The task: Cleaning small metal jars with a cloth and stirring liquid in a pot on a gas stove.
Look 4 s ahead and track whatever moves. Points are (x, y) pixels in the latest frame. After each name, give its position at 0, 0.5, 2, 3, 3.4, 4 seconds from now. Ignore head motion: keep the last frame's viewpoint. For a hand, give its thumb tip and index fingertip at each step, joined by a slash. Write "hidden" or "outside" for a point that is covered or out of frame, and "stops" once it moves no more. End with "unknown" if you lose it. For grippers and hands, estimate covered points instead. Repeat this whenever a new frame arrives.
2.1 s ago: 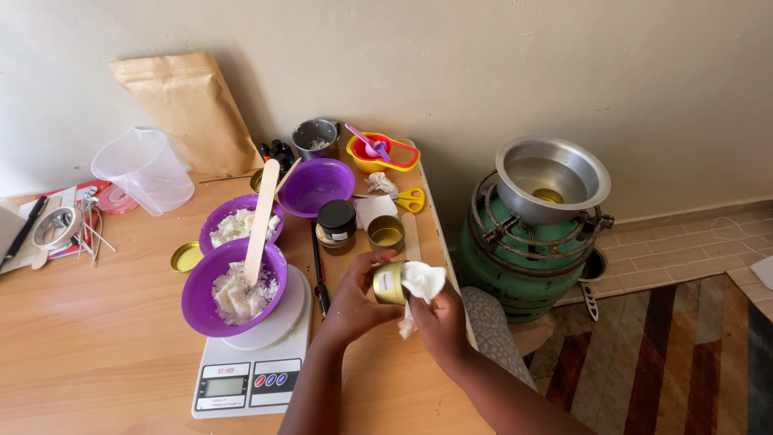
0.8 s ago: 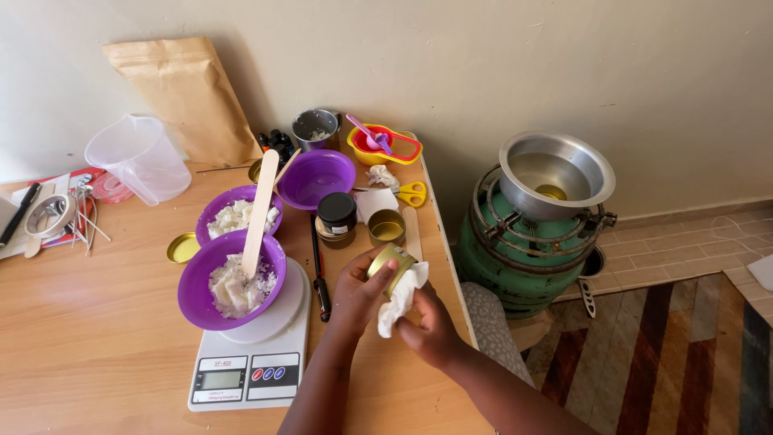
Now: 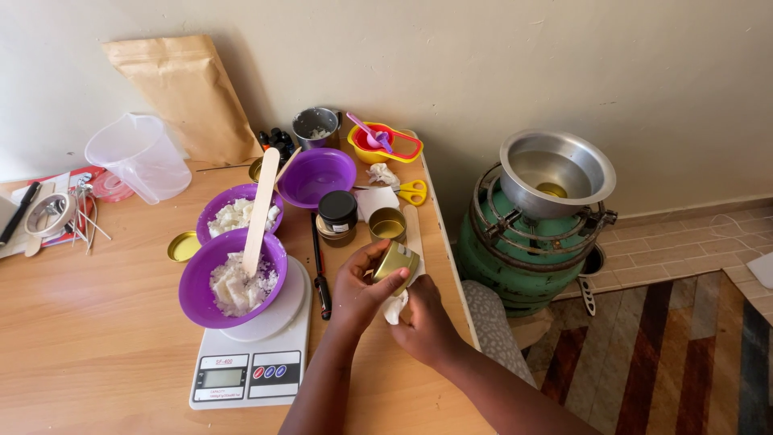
white wiping cloth: (395, 306) (413, 294) (404, 286) (401, 287) (406, 286) (404, 292)
left hand: (406, 273)/(391, 244) (396, 260)/(394, 245) (385, 260)/(400, 267) (380, 252)/(390, 276) (386, 257)/(396, 255) (382, 254)/(394, 252)
right hand: (391, 312)/(385, 273) (396, 321)/(396, 313) (392, 314)/(379, 284) (392, 322)/(386, 305) (394, 310)/(395, 307) (389, 320)/(378, 298)

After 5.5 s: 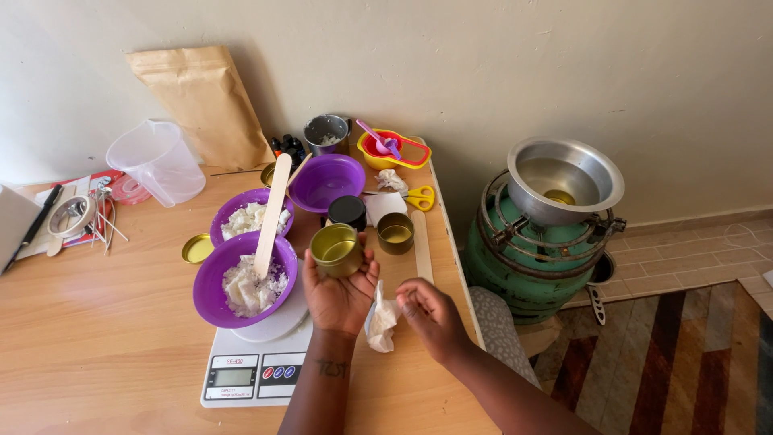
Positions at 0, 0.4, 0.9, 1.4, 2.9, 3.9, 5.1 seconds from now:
larger gold metal tin: (336, 249) (415, 275) (408, 231) (395, 221) stops
wide wooden stick: (422, 247) (422, 247) (422, 247) (422, 247) (563, 199) (628, 168) (590, 148)
small gold metal tin: (559, 197) (559, 197) (559, 197) (559, 197) (559, 197) (550, 195) (537, 163)
left hand: (309, 250)/(351, 234) (396, 259)/(414, 276) (352, 249)/(381, 253) (334, 248)/(365, 252) (415, 280)/(401, 294) (488, 199)/(485, 187) (517, 196)/(509, 178)
right hand: (400, 301)/(395, 298) (401, 299)/(428, 253) (396, 253)/(433, 204) (403, 259)/(428, 223) (572, 236)/(571, 221) (640, 177)/(629, 179) (588, 183)/(582, 177)

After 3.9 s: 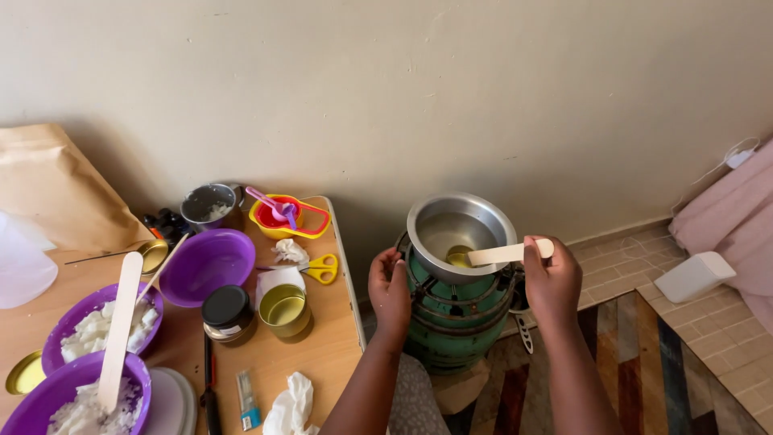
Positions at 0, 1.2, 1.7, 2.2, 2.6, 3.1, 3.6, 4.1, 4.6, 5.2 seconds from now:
wide wooden stick: (508, 253) (470, 235) (484, 231) (478, 243) (472, 238) (480, 235) (486, 235) (485, 238) (490, 242) (492, 238)
small gold metal tin: (459, 256) (445, 224) (457, 232) (462, 234) (445, 232) (447, 227) (447, 230) (446, 230) (446, 230) (444, 213)
left hand: (400, 263)/(396, 251) (426, 261)/(418, 240) (434, 261)/(421, 236) (447, 264)/(409, 231) (449, 266)/(412, 236) stops
right hand: (534, 243)/(525, 243) (489, 249)/(484, 241) (500, 245)/(498, 238) (486, 250)/(478, 242) (489, 249)/(486, 244) (499, 252)/(495, 245) (509, 250)/(506, 244) (510, 256)/(508, 251) (514, 263)/(512, 259) (517, 269)/(515, 264)

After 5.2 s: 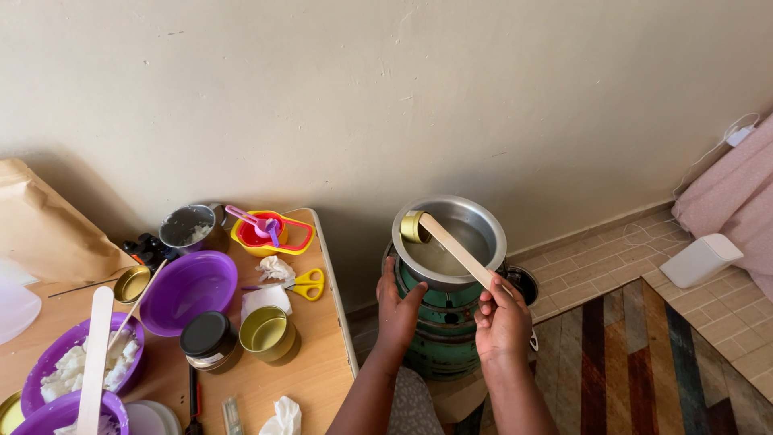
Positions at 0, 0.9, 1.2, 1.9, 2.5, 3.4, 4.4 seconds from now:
wide wooden stick: (460, 254) (466, 255) (468, 254) (463, 261) (445, 261) (450, 247) (477, 240)
small gold metal tin: (415, 226) (430, 223) (437, 219) (422, 247) (421, 247) (411, 211) (450, 254)
right hand: (494, 279)/(492, 273) (494, 294)/(494, 293) (493, 294)/(489, 289) (497, 276)/(491, 271) (463, 264)/(455, 256) (478, 277)/(476, 269) (510, 234)/(495, 230)

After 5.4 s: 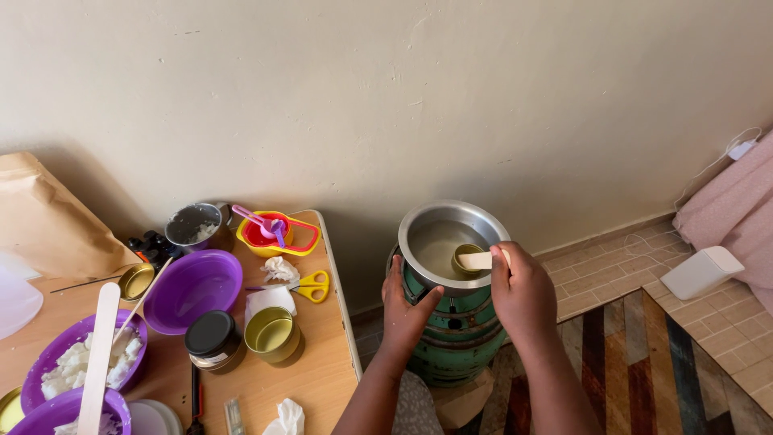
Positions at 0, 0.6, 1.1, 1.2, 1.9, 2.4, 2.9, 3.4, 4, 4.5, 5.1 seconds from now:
wide wooden stick: (479, 260) (440, 267) (449, 257) (455, 256) (458, 251) (453, 261) (453, 260) (463, 262) (471, 259) (479, 259) (486, 265)
small gold metal tin: (467, 260) (427, 254) (425, 246) (427, 250) (438, 258) (435, 255) (429, 251) (424, 241) (433, 218) (451, 213) (464, 217)
right hand: (497, 252)/(491, 254) (459, 267)/(450, 263) (478, 268)/(471, 262) (482, 264)/(478, 256) (473, 244)/(469, 249) (466, 260)/(459, 256) (478, 267)/(471, 261) (493, 279)/(490, 273) (501, 291)/(496, 291) (509, 298)/(501, 303) (510, 302)/(501, 308)

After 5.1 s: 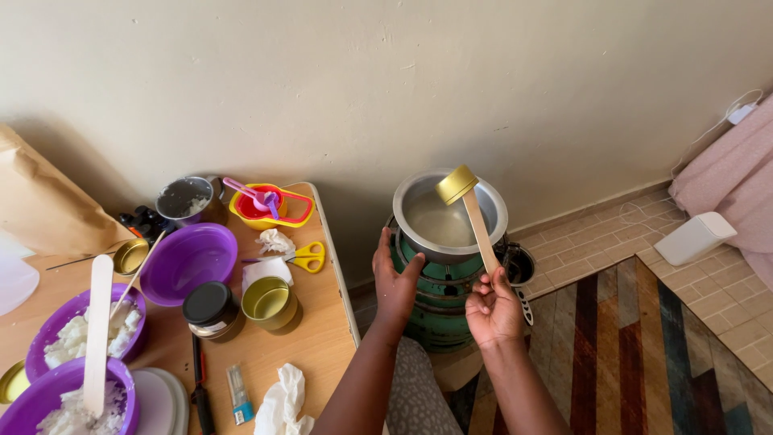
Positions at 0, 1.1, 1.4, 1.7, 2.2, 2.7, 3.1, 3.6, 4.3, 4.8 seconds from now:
white wiping cloth: (283, 400) (257, 421) outside (252, 391) (200, 412) outside outside outside outside (246, 430)
wide wooden stick: (479, 232) (491, 239) (488, 242) (471, 252) (370, 346) (306, 397) (365, 354) (299, 400) outside outside
small gold metal tin: (457, 184) (465, 185) (460, 189) (436, 193) (297, 329) (264, 364) (251, 374) (256, 370) (263, 376) (271, 362)
left hand: (419, 254)/(384, 227) (277, 404)/(284, 389) (284, 380)/(262, 386) (272, 357)/(273, 331) (235, 354)/(254, 326) (214, 355)/(269, 329) (233, 349)/(255, 342) (231, 344)/(254, 344) (236, 358)/(255, 348) (296, 383)/(248, 338)
right hand: (503, 267)/(494, 274) (513, 270)/(512, 272) (513, 274)/(513, 276) (501, 282)/(500, 282) (426, 349)/(418, 338) (359, 400)/(350, 381) (409, 373)/(406, 340) outside/(309, 389) (294, 352)/(261, 335) (315, 346)/(286, 323)

